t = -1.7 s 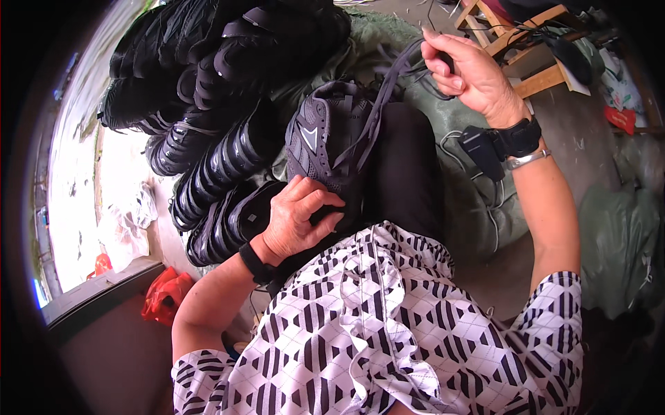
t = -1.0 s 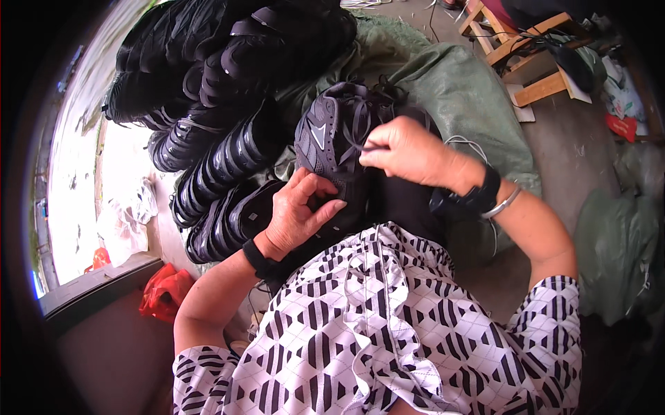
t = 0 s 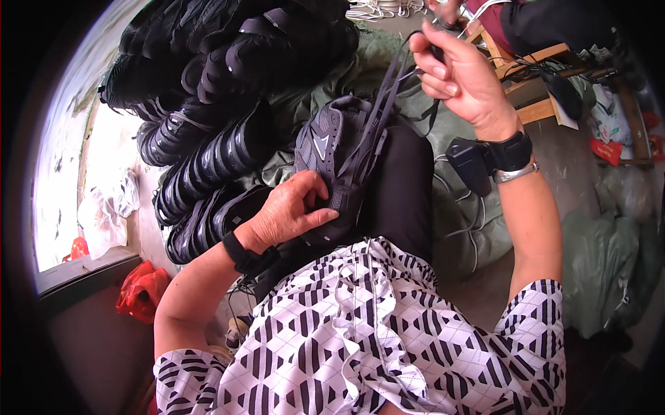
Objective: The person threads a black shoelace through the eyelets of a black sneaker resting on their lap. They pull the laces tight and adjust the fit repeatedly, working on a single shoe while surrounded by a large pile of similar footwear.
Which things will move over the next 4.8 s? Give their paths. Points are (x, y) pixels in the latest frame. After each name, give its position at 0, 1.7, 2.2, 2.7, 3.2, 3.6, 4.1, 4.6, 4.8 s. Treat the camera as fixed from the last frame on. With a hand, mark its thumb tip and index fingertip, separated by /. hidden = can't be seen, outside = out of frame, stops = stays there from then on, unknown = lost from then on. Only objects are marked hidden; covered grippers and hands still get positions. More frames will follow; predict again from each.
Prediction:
black shoelace: (379, 116) (318, 179) (330, 175) (333, 181) (341, 180) (346, 182) (341, 178) (350, 169) (347, 165)
left hand: (330, 217)/(320, 197) (79, 171)/(81, 178) (105, 167)/(111, 166) (307, 175)/(307, 179) (317, 173)/(313, 182) (320, 172)/(313, 176) (318, 170)/(313, 179) (328, 165)/(338, 158) (317, 171)/(327, 163)
right hand: (424, 31)/(416, 53) (503, 188)/(496, 186) (556, 254)/(555, 249) (522, 202)/(524, 192) (376, 179)/(377, 180) (375, 183)/(380, 187) (375, 186)/(377, 188) (372, 178)/(370, 173) (370, 181)/(369, 177)

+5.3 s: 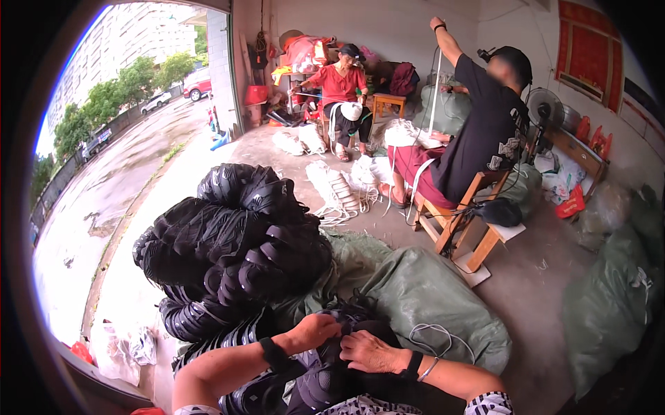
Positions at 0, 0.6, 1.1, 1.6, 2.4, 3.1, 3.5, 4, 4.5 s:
black shoelace: (339, 344) (346, 347) (347, 351) (355, 353) (329, 360) (324, 361) (338, 356) (335, 357) (339, 349)
left hand: (331, 341)/(333, 342) (341, 347)/(344, 346) (349, 354)/(341, 351) (350, 362)/(345, 356) (327, 343)/(325, 336) (184, 306)/(190, 310) (317, 349)/(329, 353) (306, 361)/(314, 353) (310, 354)/(310, 343)
right hand: (351, 367)/(343, 358) (352, 364)/(350, 357) (356, 365)/(352, 356) (358, 362)/(355, 358) (323, 361)/(323, 365) (494, 299)/(489, 301) (361, 346)/(360, 352) (355, 345)/(356, 354) (372, 323)/(373, 324)

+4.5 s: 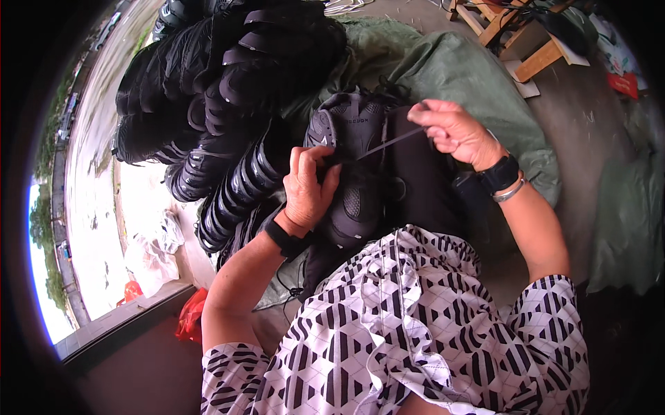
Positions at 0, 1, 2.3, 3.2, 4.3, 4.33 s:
black shoelace: (370, 154) (350, 167) (354, 164) (354, 166) stops
left hand: (330, 168)/(327, 151) (269, 135)/(272, 129) (287, 153)/(288, 135) (326, 168)/(324, 178) (331, 167)/(324, 158) (333, 167)/(326, 159)
right hand: (417, 113)/(417, 115) (384, 192)/(388, 195) (400, 142)/(401, 144) (391, 164)/(392, 162) (394, 155)/(393, 157) (394, 155)/(394, 159)

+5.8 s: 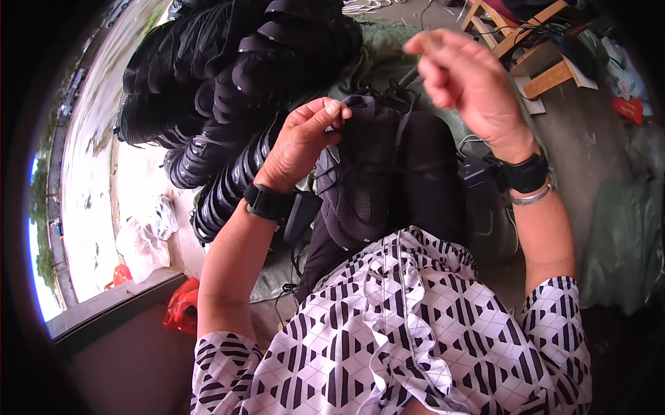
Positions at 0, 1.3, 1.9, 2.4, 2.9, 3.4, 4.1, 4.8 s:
black shoelace: (366, 168) (366, 160) (362, 155) (361, 163) (351, 164) (348, 152) (357, 156) (367, 159)
left hand: (332, 104)/(342, 115) (246, 139)/(262, 146) (307, 160)/(311, 154) (322, 169)/(314, 159) (303, 153)/(301, 151) (180, 115)/(182, 124) (230, 170)/(234, 184) (330, 163)/(329, 171)
right hand: (422, 55)/(408, 66) (497, 117)/(487, 123) (423, 121)/(425, 126) (481, 130)/(475, 131) (383, 177)/(385, 168) (400, 159)/(397, 159) (481, 144)/(471, 152) (408, 160)/(410, 159)

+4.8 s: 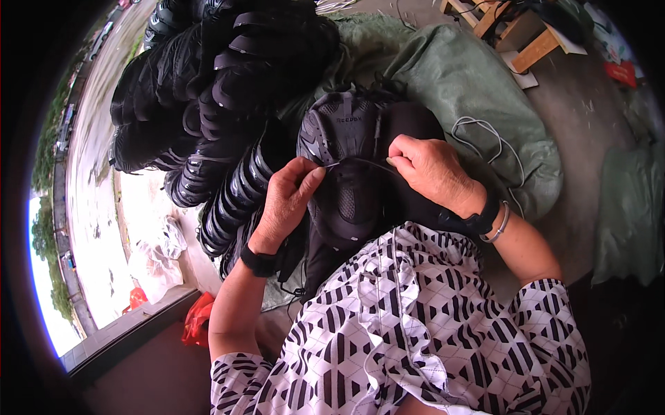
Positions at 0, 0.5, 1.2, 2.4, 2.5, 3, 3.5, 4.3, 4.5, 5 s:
black shoelace: (353, 159) (349, 159) (347, 161) (350, 164) (347, 157) (346, 150) (332, 142) (345, 131) (351, 127) (338, 134)
left hand: (317, 168)/(318, 175) (316, 161)/(320, 172) (321, 151)/(313, 155) (341, 139)/(333, 142) (334, 113)/(335, 127) (319, 110)/(328, 124) (319, 111)/(334, 112) (302, 92)/(323, 107) (303, 96)/(324, 108) (309, 94)/(333, 100)
right hand: (395, 153)/(397, 152) (385, 153)/(392, 153) (389, 145)/(385, 144) (375, 147)/(378, 146) (371, 129)/(374, 132) (361, 112)/(365, 112) (337, 96)/(342, 128) (391, 52)/(383, 98) (445, 29)/(410, 78) (353, 146)/(344, 132)

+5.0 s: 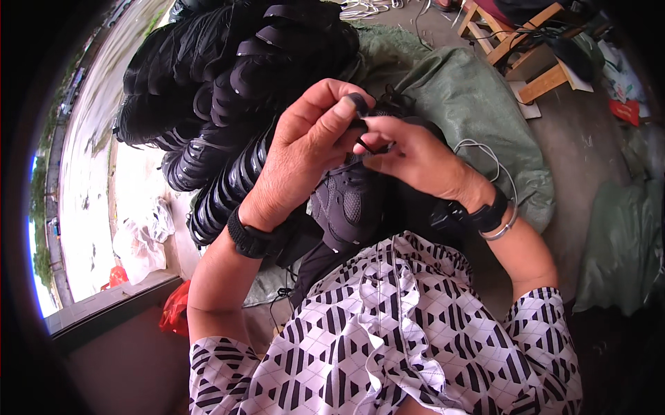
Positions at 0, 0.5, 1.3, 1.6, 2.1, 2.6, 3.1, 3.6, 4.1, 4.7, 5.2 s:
black shoelace: (359, 135) (392, 156) (392, 157) (370, 161) (377, 161) (364, 160) (360, 164) (360, 164) (364, 163) (371, 161) (381, 160)
left hand: (342, 91)/(362, 101) (264, 153)/(277, 140) (195, 168)/(191, 137) (190, 164)/(193, 138) (135, 198)/(137, 187) (348, 141)/(352, 134) (332, 141)/(336, 141) (336, 146)/(336, 144) (343, 146)/(350, 140) (347, 143)/(359, 128) (359, 152)/(363, 147)
right hand: (370, 149)/(362, 135) (513, 86)/(487, 89) (469, 108)/(452, 116) (472, 125)/(458, 128) (610, 165)/(596, 145) (391, 140)/(389, 142) (380, 144)/(378, 147) (380, 145)/(378, 148) (379, 137)/(374, 140) (399, 123)/(393, 121) (406, 113)/(401, 113)

